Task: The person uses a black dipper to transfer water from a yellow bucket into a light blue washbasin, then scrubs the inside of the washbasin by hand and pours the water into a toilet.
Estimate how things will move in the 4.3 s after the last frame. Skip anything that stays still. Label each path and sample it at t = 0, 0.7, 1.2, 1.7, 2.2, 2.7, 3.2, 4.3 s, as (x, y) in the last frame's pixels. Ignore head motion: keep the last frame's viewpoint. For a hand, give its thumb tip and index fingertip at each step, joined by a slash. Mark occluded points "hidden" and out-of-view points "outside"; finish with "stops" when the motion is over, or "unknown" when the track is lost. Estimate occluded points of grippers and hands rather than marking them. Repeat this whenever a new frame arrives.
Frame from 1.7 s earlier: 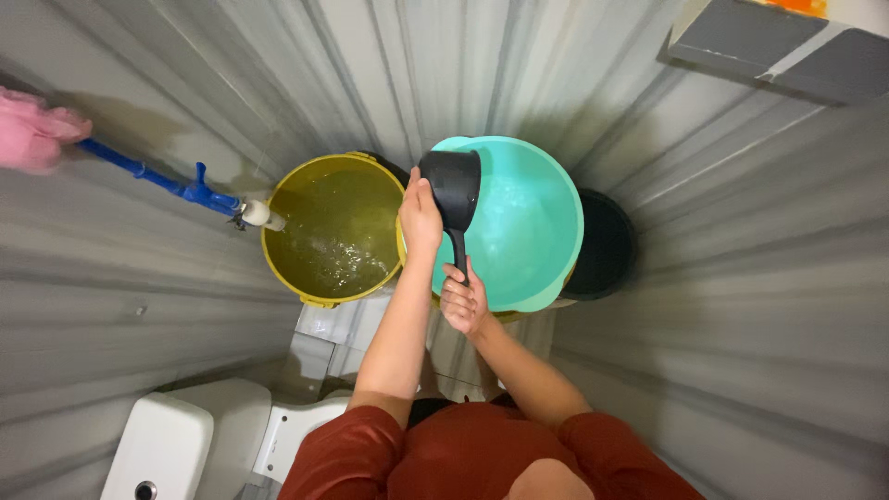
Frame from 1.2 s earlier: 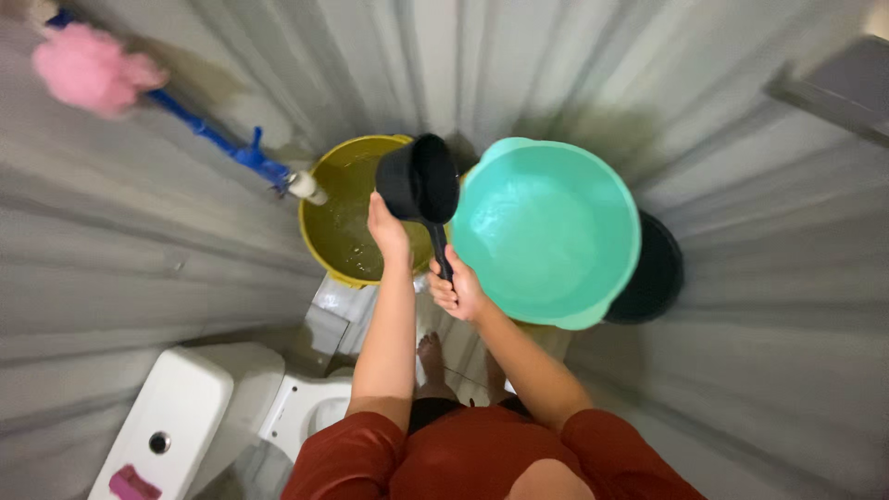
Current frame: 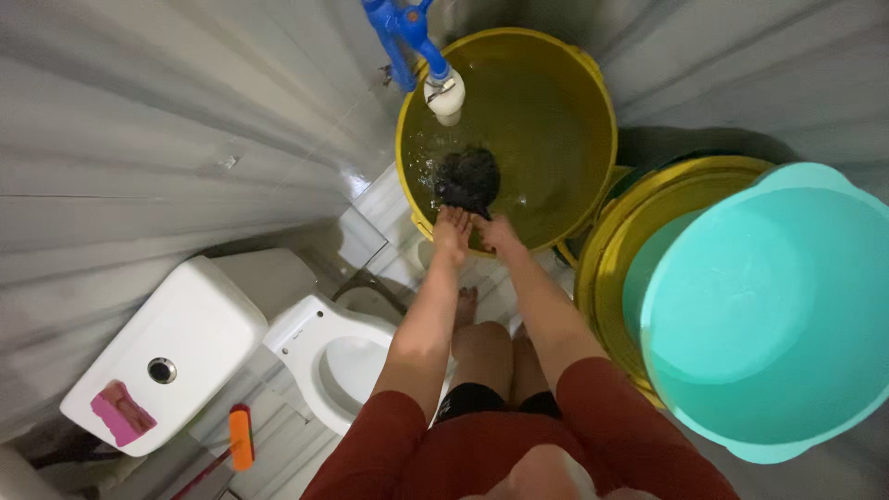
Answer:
black plastic dipper: (468, 179) (504, 190) (607, 224) (699, 266) (751, 278) outside (837, 272) (467, 174)
left hand: (442, 205)/(455, 203) (456, 209)/(472, 198) (534, 226)/(548, 223) (596, 241)/(612, 238) (671, 255)/(665, 230) outside (839, 373)/(795, 272) (435, 208)/(452, 212)
right hand: (471, 219)/(481, 228) (501, 278)/(505, 290) (592, 346)/(598, 350) (669, 389)/(667, 393) (702, 389)/(697, 415) (761, 444)/(744, 453) (694, 386)/(683, 401) (474, 213)/(481, 217)

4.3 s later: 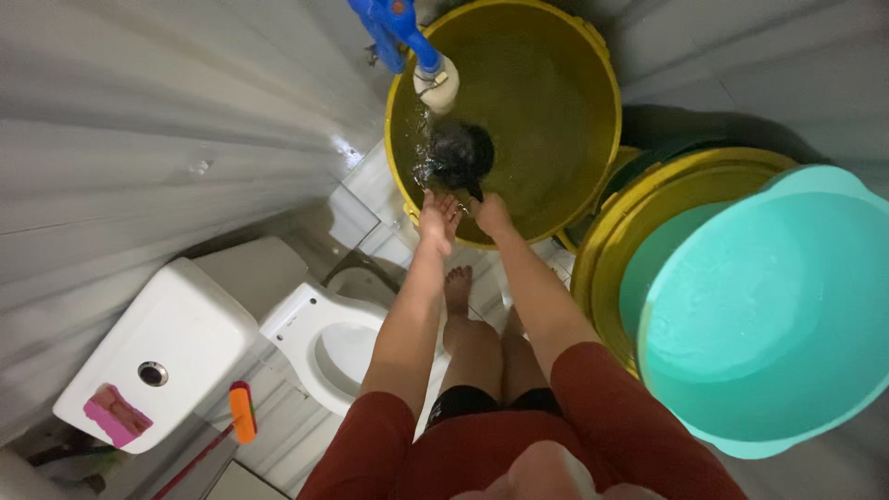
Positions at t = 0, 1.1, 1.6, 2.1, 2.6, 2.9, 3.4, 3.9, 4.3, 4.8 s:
black plastic dipper: (460, 154) (577, 212) (708, 239) (805, 288) outside outside (833, 252) (509, 158) (476, 166) (456, 160)
left hand: (427, 191)/(444, 193) (477, 205)/(492, 206) (595, 236)/(607, 223) (686, 263)/(678, 244) (831, 345)/(789, 289) outside (738, 311)/(719, 265) (462, 199)/(484, 197) (427, 195)/(444, 187) (427, 204)/(437, 190)
right hand: (467, 196)/(474, 199) (556, 308)/(561, 324) (673, 375)/(674, 396) (742, 419)/(737, 439) (775, 427)/(763, 450) (816, 454)/(791, 463) (699, 375)/(681, 388) (488, 203)/(490, 210) (478, 191)/(480, 195) (461, 201)/(466, 217)

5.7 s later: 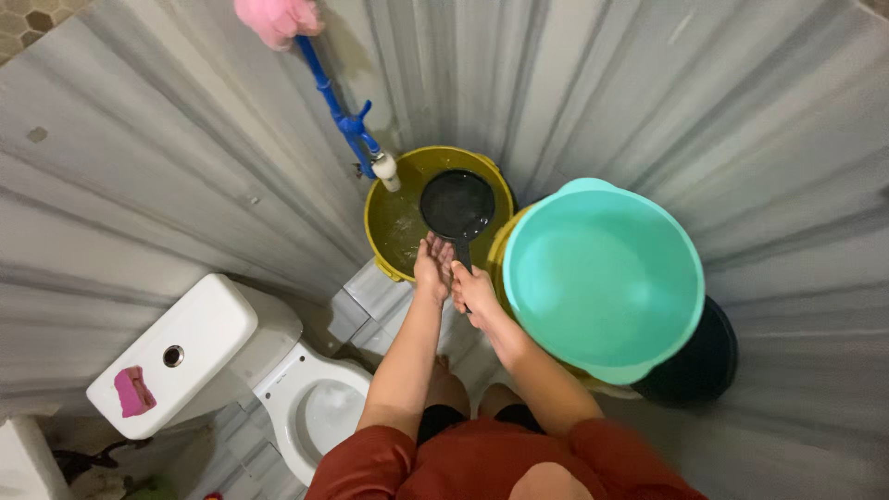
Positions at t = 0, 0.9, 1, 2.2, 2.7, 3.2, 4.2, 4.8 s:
black plastic dipper: (457, 208) (527, 227) (526, 228) (428, 197) (432, 226) (406, 233) (445, 223) (510, 241)
left hand: (422, 241)/(434, 231) (473, 236)/(481, 226) (474, 234)/(482, 225) (409, 238)/(419, 229) (376, 263)/(390, 259) (376, 271)/(392, 267) (412, 243)/(426, 236) (460, 252)/(475, 250)
right hand: (454, 264)/(457, 279) (512, 284)/(513, 300) (511, 285)/(512, 300) (440, 254)/(438, 270) (432, 255)/(435, 259) (407, 257)/(415, 266) (441, 289)/(448, 295) (499, 315)/(508, 323)

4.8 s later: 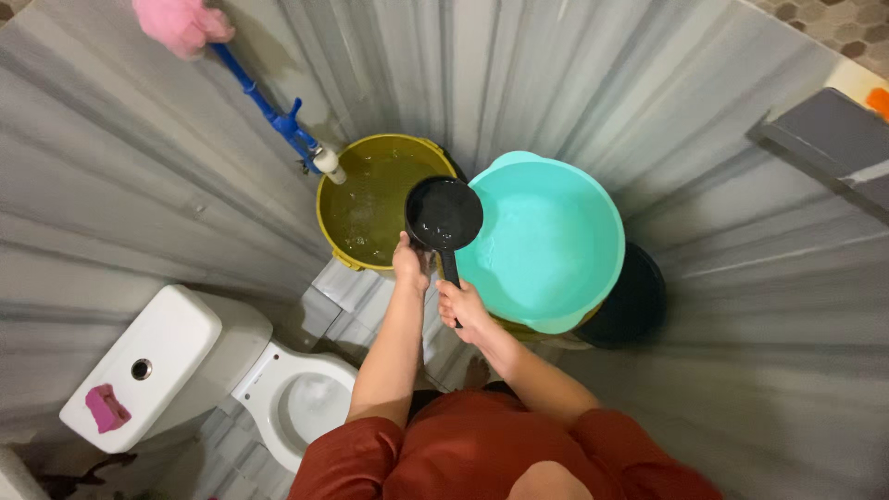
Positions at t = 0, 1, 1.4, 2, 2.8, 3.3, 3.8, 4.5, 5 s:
black plastic dipper: (444, 217) (473, 174) (504, 136) (375, 194) (375, 226) (361, 216) (370, 210) (431, 192) (478, 188)
left hand: (403, 233)/(418, 229) (438, 177)/(429, 156) (486, 167)/(445, 110) (363, 231)/(384, 232) (380, 238)/(391, 241) (372, 237)/(383, 240) (383, 239)/(392, 242) (438, 238)/(447, 249) (481, 240)/(485, 252)
right hand: (437, 284)/(447, 291) (472, 263)/(477, 277) (495, 256)/(489, 274) (385, 237)/(383, 253) (380, 243)/(386, 251) (374, 242)/(375, 252) (381, 247)/(380, 254) (436, 253)/(433, 254) (474, 250)/(471, 254)

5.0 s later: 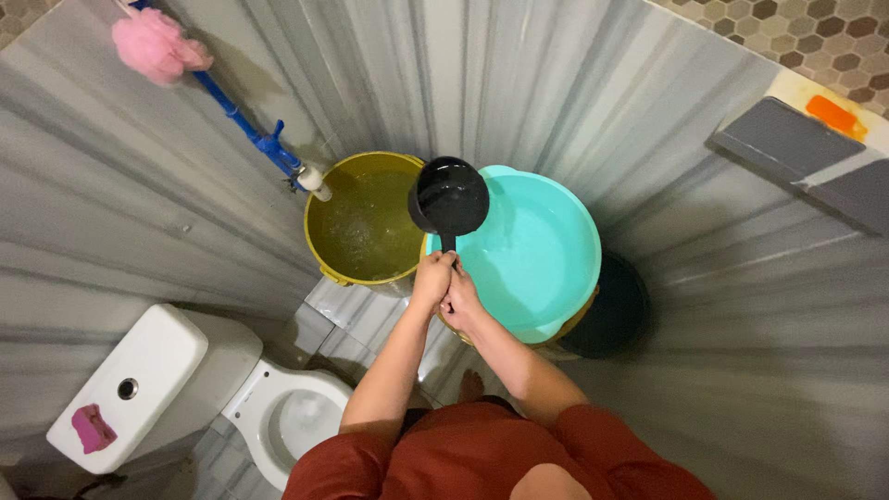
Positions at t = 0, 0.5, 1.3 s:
black plastic dipper: (449, 200) (474, 175) (410, 153)
left hand: (452, 251)/(458, 263) (475, 246)/(459, 245) (424, 233)/(421, 240)
right hand: (447, 261)/(444, 265) (449, 254)/(440, 259) (410, 244)/(400, 252)

